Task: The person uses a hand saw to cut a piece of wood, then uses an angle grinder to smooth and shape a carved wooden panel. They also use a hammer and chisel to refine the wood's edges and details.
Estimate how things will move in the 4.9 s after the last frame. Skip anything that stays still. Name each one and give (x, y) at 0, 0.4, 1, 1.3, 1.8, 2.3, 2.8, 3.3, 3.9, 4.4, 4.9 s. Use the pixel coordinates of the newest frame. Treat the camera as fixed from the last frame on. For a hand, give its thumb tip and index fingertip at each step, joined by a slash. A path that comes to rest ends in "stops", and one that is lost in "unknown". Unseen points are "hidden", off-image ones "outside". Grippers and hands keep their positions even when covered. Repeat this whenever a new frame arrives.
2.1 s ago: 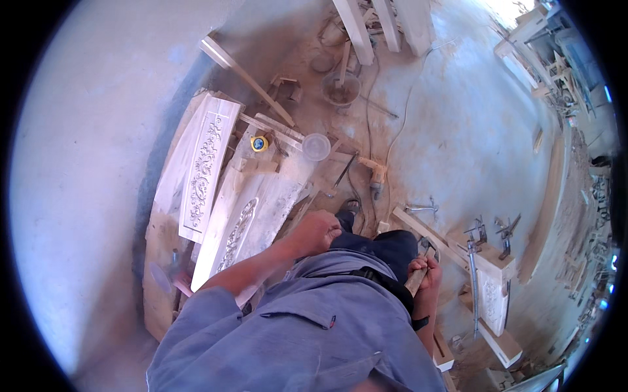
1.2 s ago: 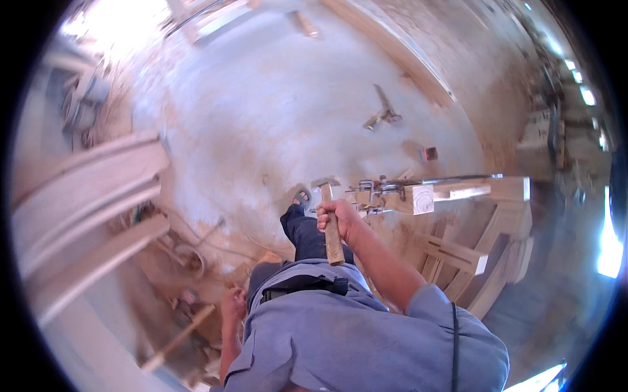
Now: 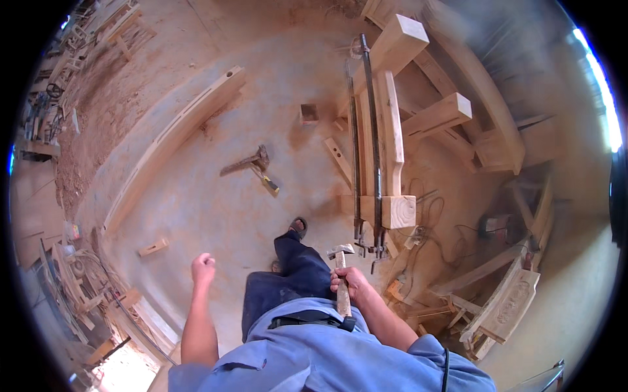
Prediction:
wooden-handled hammer: (341, 277) (314, 262) (293, 239) (286, 239) (313, 307) (348, 354) (364, 375) (404, 378) (424, 367) (425, 365) (429, 361)
chisel with black and yellow handle: (266, 180) (266, 180) (270, 182) (275, 197) (253, 200) (327, 244) (480, 345) (489, 366) (484, 358) stops
left hand: (213, 261)/(212, 257) (255, 222)/(256, 219) (274, 189)/(278, 186) (273, 201)/(275, 198) (251, 210)/(257, 204) (332, 261)/(331, 254) (465, 354)/(473, 354) (476, 373)/(479, 374) (477, 366)/(478, 368) stops
right hand: (335, 270)/(334, 271) (309, 257)/(307, 257) (287, 240)/(286, 240) (280, 237)/(281, 237) (306, 302)/(304, 301) (353, 348)/(351, 350) (368, 373)/(365, 374) (406, 377)/(404, 378) (426, 365)/(425, 365) (428, 362)/(426, 362) (432, 359)/(430, 358)

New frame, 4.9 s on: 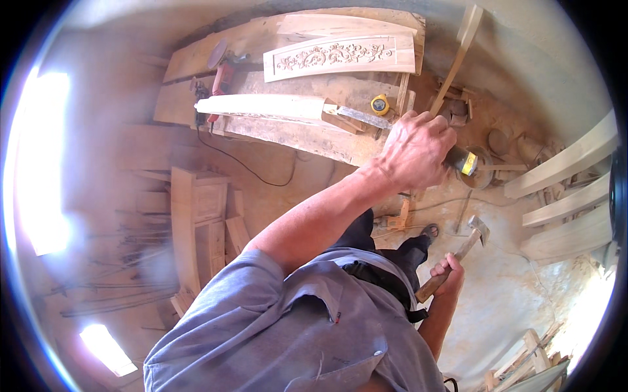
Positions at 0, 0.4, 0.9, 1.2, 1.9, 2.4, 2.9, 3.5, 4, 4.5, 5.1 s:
wooden-handled hammer: (456, 258) (461, 252) (508, 254) (494, 218) (475, 237) (491, 247) (469, 220) (472, 244) (462, 243) (460, 238) (466, 249)
chisel with black and yellow handle: (410, 133) (411, 131) (405, 124) (390, 122) (407, 138) (408, 115) (388, 127) (322, 125) (289, 124) (393, 166) (410, 126)
left hand: (442, 163)/(442, 143) (440, 160)/(443, 139) (442, 145)/(443, 129) (427, 142)/(428, 126) (444, 159)/(444, 147) (446, 129)/(447, 116) (426, 142)/(429, 125) (354, 117)/(358, 109) (308, 115)/(304, 99) (426, 202)/(436, 185) (446, 143)/(450, 131)
right hand: (451, 254)/(450, 257) (454, 248)/(454, 250) (494, 238)/(489, 244) (468, 220)/(469, 228) (454, 235)/(453, 241) (475, 242)/(473, 250) (443, 227)/(447, 234) (452, 242)/(452, 249) (443, 242)/(443, 249) (439, 241)/(440, 242) (448, 246)/(449, 251)

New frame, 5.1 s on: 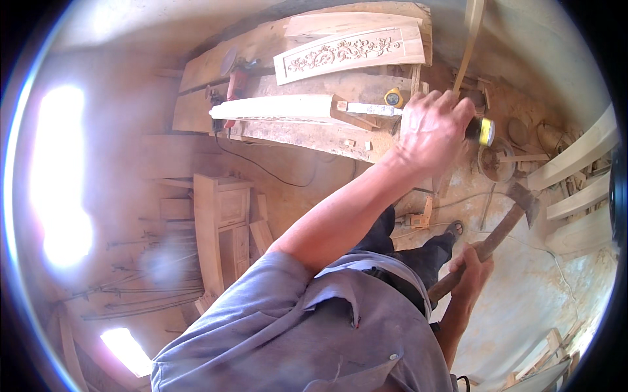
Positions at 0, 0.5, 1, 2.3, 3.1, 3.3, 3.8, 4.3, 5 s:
wooden-handled hammer: (489, 245) (501, 232) (514, 220) (492, 226) (500, 232) (515, 228) (526, 220) (541, 212) (503, 232)
chisel with black and yellow handle: (420, 116) (420, 117) (408, 152) (418, 123) (421, 116) (421, 117) (421, 106) (420, 108) (414, 128)
left hand: (460, 131)/(462, 117) (457, 125)/(458, 119) (450, 181)/(448, 167) (460, 150)/(458, 131) (459, 137)/(461, 126) (461, 134)/(461, 125) (464, 121)/(464, 107) (467, 130)/(466, 107) (454, 155)/(458, 137)
right hand: (470, 243)/(472, 248) (491, 222)/(485, 231) (497, 214)/(499, 227) (472, 223)/(475, 228) (482, 229)/(484, 234) (489, 224)/(491, 227) (493, 208)/(496, 217) (524, 205)/(524, 222) (485, 228)/(487, 232)

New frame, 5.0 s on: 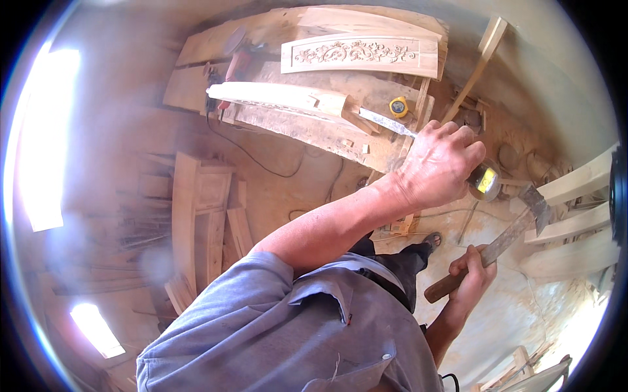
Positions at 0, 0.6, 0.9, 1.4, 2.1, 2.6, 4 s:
wooden-handled hammer: (491, 252) (470, 244) (488, 274) (475, 265) (376, 165) (359, 128) (348, 140)
chisel with black and yellow handle: (428, 143) (417, 149) (414, 146) (415, 143) (284, 133) (291, 119) (296, 117)
left hand: (461, 175)/(469, 161) (452, 178)/(455, 166) (449, 187)/(452, 166) (457, 172)/(458, 157) (266, 123)/(271, 122) (295, 113)/(292, 123) (333, 296)/(331, 293)
right hand: (475, 246)/(475, 250) (450, 247)/(451, 257) (457, 256)/(453, 264) (450, 263)/(450, 271) (357, 176)/(358, 168) (354, 142)/(358, 132) (363, 239)/(359, 226)

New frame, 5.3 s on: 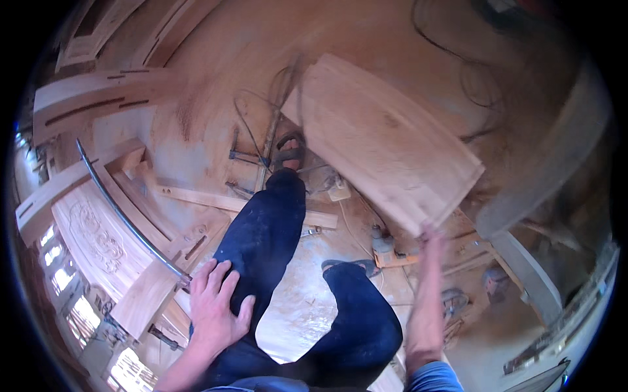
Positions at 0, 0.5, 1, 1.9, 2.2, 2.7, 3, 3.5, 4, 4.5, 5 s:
thick carved wooden panel with tenon ends: (381, 145) (275, 139) (290, 129) (415, 351) (365, 364) (292, 364) (234, 348) (217, 347) (249, 340) (262, 339) (258, 329)
left hand: (248, 301)/(235, 276) (187, 172)/(215, 174) (184, 128)/(204, 136) outside outside (263, 389)/(267, 382) (237, 389)/(234, 384) (241, 388)/(236, 381) (229, 365)/(232, 360) (229, 363)/(230, 352) (232, 350)/(236, 342)
right hand: (426, 223)/(427, 220) (183, 221)/(221, 212) (216, 167)/(235, 159) outside outside outside outside/(215, 387) (198, 387)/(179, 379) (252, 372)/(239, 369) (280, 371)/(264, 364) (272, 366)/(261, 355)

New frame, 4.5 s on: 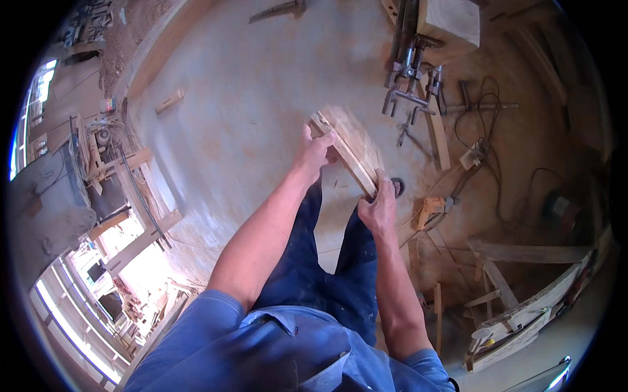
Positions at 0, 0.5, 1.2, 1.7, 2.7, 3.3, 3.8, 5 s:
thick carved wooden panel with tenon ends: (347, 150) (364, 140) (384, 125) (384, 125) (384, 125) (384, 125) (384, 125) hidden
left hand: (335, 129)/(322, 122) (363, 125)/(357, 124) (237, 234)/(232, 225) (173, 173)/(170, 161) (180, 176)/(179, 178) outside outside unknown
right hand: (367, 194)/(378, 171) (395, 180)/(395, 160) (405, 223)/(416, 204) (348, 260)/(353, 247) (353, 42)/(362, 42) (285, 111)/(295, 114) outside unknown

